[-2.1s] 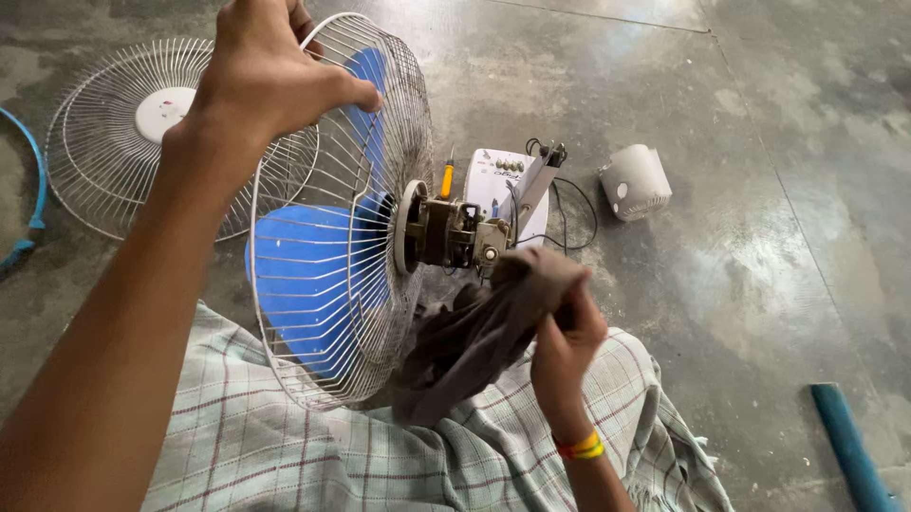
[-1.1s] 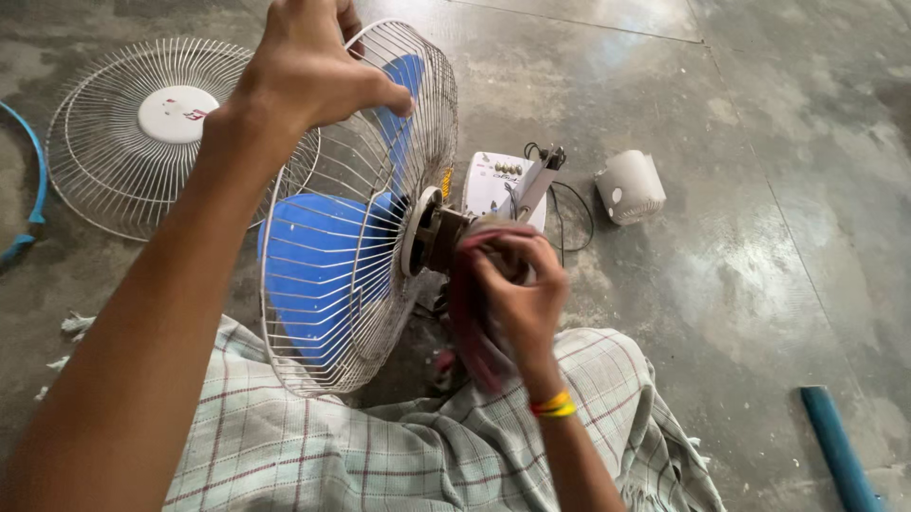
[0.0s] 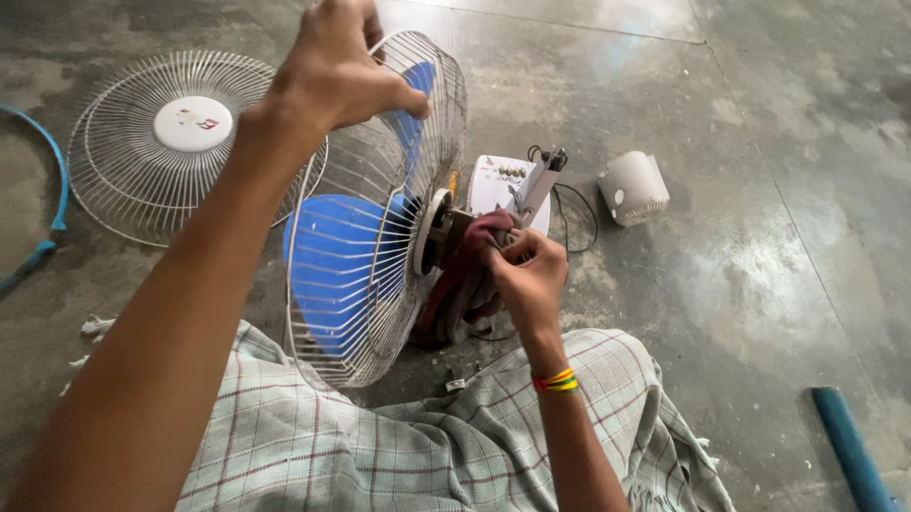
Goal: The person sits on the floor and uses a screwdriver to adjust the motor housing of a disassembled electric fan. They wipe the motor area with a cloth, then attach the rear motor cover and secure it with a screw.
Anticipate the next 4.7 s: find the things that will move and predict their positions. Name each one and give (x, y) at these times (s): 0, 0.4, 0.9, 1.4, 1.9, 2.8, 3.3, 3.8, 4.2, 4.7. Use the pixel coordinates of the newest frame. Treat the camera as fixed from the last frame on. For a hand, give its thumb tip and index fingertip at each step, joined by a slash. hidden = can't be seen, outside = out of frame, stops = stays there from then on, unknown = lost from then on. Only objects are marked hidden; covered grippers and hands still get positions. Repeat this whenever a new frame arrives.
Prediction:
fan head with blue blades, wire guard and motor: (403, 228) (403, 228) (399, 226) (396, 225) (370, 219) hidden hidden (306, 254) (321, 315) (326, 316)
brown and maroon cloth: (460, 280) (456, 280) (446, 290) (477, 281) (650, 287) (596, 267) stops
white vented motor cover: (633, 188) (633, 188) (633, 188) (633, 188) (633, 188) (633, 188) (633, 185) (609, 117) (482, 130) (297, 178)
left hand: (423, 106)/(380, 57) (426, 111)/(389, 59) (439, 122)/(411, 63) (418, 110)/(389, 56) (368, 109)/(315, 57) unknown
right hand: (486, 244)/(505, 262) (474, 245)/(484, 237) (438, 243)/(461, 234) (544, 247)/(540, 221) (844, 232)/(826, 211) (603, 214)/(663, 184) (603, 219)/(654, 189) (567, 174)/(640, 138) (476, 216)/(539, 120) (340, 231)/(358, 103)

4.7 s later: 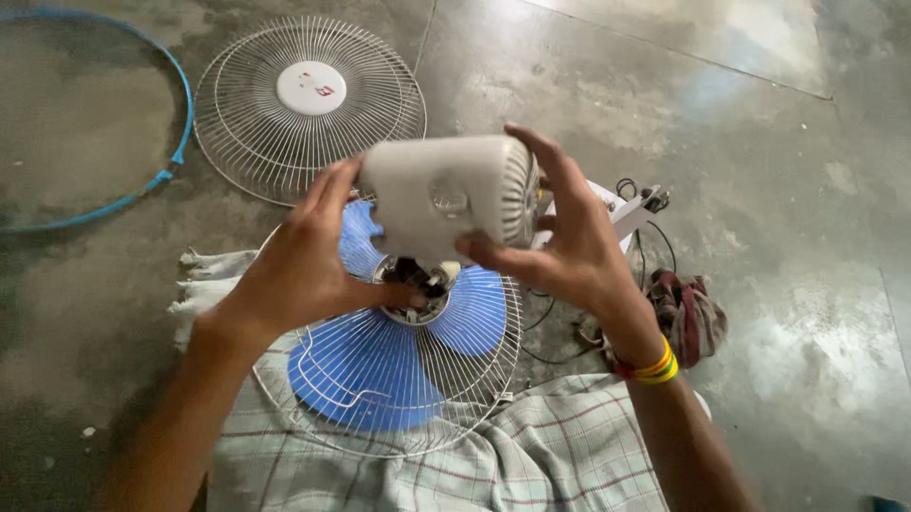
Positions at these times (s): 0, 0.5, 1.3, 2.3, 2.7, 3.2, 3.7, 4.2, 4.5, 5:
white vented motor cover: (450, 196) (431, 206) (468, 231) (445, 239) (449, 244) (458, 232) (456, 248) (477, 232) (472, 231) (460, 227)
left hand: (415, 301)/(360, 151) (424, 273)/(375, 163) (441, 285)/(395, 201) (441, 296)/(394, 219) (444, 299)/(405, 217) (449, 298)/(414, 217) (451, 309)/(406, 234) (465, 306)/(410, 240) stops
right hand: (472, 254)/(514, 129) (456, 229)/(465, 127) (453, 246)/(457, 168) (491, 256)/(465, 223) (485, 256)/(460, 233) (495, 251)/(490, 218) (528, 228)/(530, 199) (464, 306)/(476, 209) (472, 299)/(474, 210) (469, 297)/(466, 211)

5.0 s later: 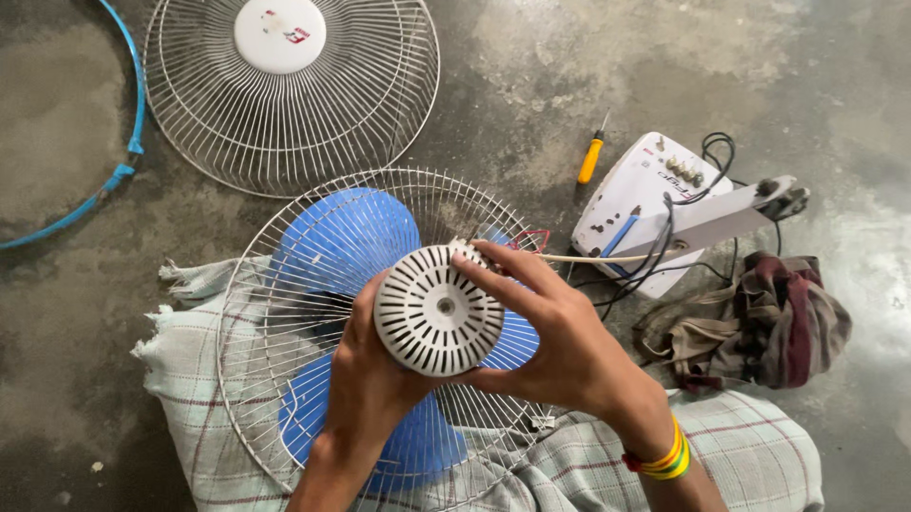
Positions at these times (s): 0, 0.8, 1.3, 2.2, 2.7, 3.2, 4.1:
white vented motor cover: (437, 310) (453, 317) (451, 295) (451, 296) (466, 323) (517, 332) (459, 314)
left hand: (475, 366)/(387, 274) (467, 371)/(376, 274) (421, 377)/(380, 277) (413, 386)/(376, 278) (381, 371)/(384, 294) (420, 413)/(380, 297) (460, 381)/(425, 269)
right hand: (468, 380)/(457, 254) (476, 381)/(466, 259) (460, 367)/(456, 252) (425, 401)/(452, 271) (448, 392)/(474, 281) (547, 379)/(567, 267) (441, 384)/(478, 273)

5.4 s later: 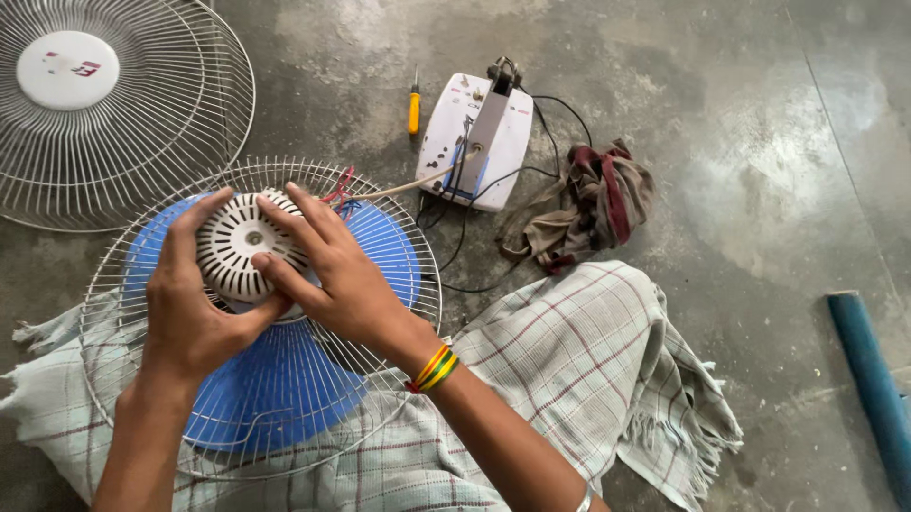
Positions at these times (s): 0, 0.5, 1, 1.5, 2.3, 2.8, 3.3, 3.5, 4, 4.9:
white vented motor cover: (253, 249) (259, 237) (258, 236) (258, 236) (258, 236) (258, 236) (273, 250) (279, 252) (286, 260) (279, 253)
small metal screw: hidden hidden hidden hidden hidden (399, 264) (295, 231) (272, 228) (266, 230) (280, 221)
left hand: (290, 287)/(220, 194) (302, 278)/(217, 181) (460, 298)/(463, 225) (445, 317)/(465, 266) (452, 301)/(455, 259) (378, 272)/(359, 214) (309, 272)/(194, 170) (314, 283)/(216, 178) (305, 280)/(229, 185) (314, 290)/(235, 187)
right hand: (261, 267)/(262, 199) (284, 251)/(300, 176) (461, 288)/(487, 229) (464, 312)/(463, 304) (456, 293)/(457, 286) (411, 262)/(411, 245) (319, 242)/(304, 212) (293, 240)/(283, 193) (288, 238)/(281, 187) (293, 222)/(293, 172)

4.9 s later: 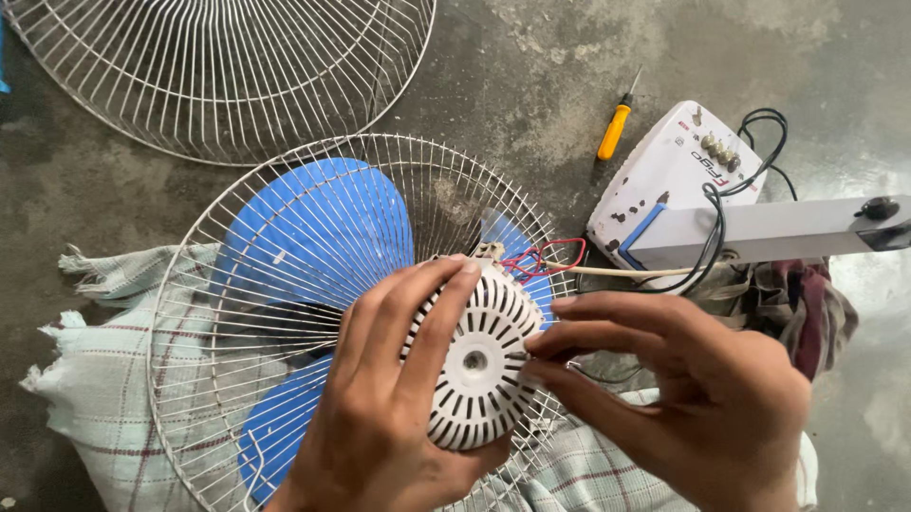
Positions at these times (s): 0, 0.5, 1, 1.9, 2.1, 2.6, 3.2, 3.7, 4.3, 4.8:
white vented motor cover: (467, 353) (472, 351) (476, 357) (540, 349) (540, 349) (545, 342) (564, 358) (518, 353) (510, 347) (503, 345)
small metal screw: (527, 360) (489, 357) (560, 346) hidden hidden hidden (634, 311) (560, 297) (538, 323) (531, 338)
left hand: (508, 435)/(465, 269) (503, 426)/(475, 267) (517, 440)/(473, 274) (513, 441)/(463, 251) (513, 422)/(489, 243) (502, 394)/(495, 253) (561, 374)/(509, 268) (551, 381)/(489, 279) (551, 383)/(494, 273) (540, 373)/(484, 268)
right hand: (543, 365)/(574, 288) (515, 373)/(531, 288) (581, 355)/(647, 265) (598, 315)/(588, 320) (578, 302)/(569, 308) (567, 293)/(555, 299) (645, 323)/(637, 294) (584, 319)/(582, 281) (564, 333)/(562, 306) (556, 347)/(558, 319)

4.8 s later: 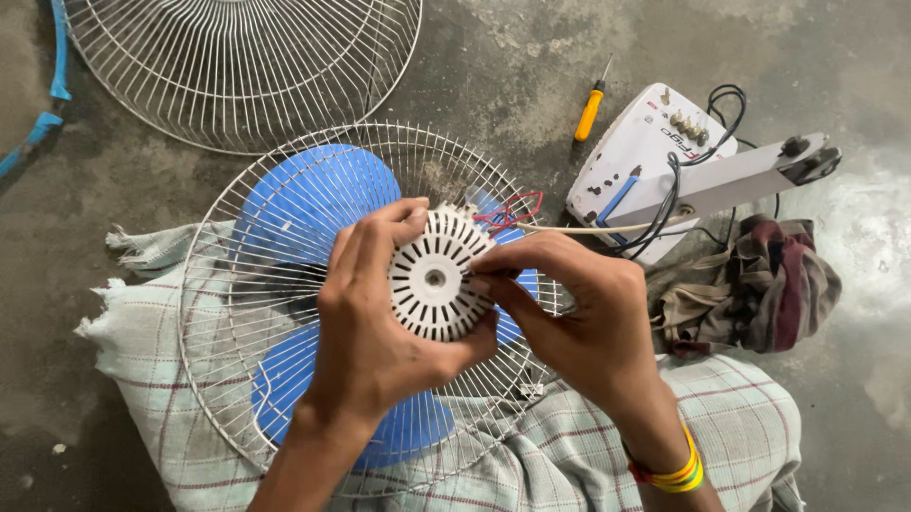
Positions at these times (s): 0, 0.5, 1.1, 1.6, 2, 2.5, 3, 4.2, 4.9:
white vented motor cover: (434, 276) (432, 278) (430, 277) (422, 275) (417, 273) (413, 272) (415, 276) stops
small metal screw: (465, 276) (456, 275) (432, 277) (425, 275) (424, 270) (418, 273) hidden hidden hidden
left hand: (486, 316)/(425, 221) (490, 317)/(427, 226) (491, 311)/(426, 220) (483, 307)/(419, 208) (487, 304)/(415, 207) (504, 304)/(413, 208) (504, 307)/(415, 211) (492, 317)/(406, 209) (477, 314)/(406, 209)
right hand: (490, 286)/(484, 257) (478, 286)/(471, 258) (464, 281)/(439, 269) (454, 281)/(429, 266) (449, 275)/(433, 253) (433, 282)/(426, 265) (423, 275)/(435, 250) (422, 290)/(413, 275) (420, 290)/(408, 279)

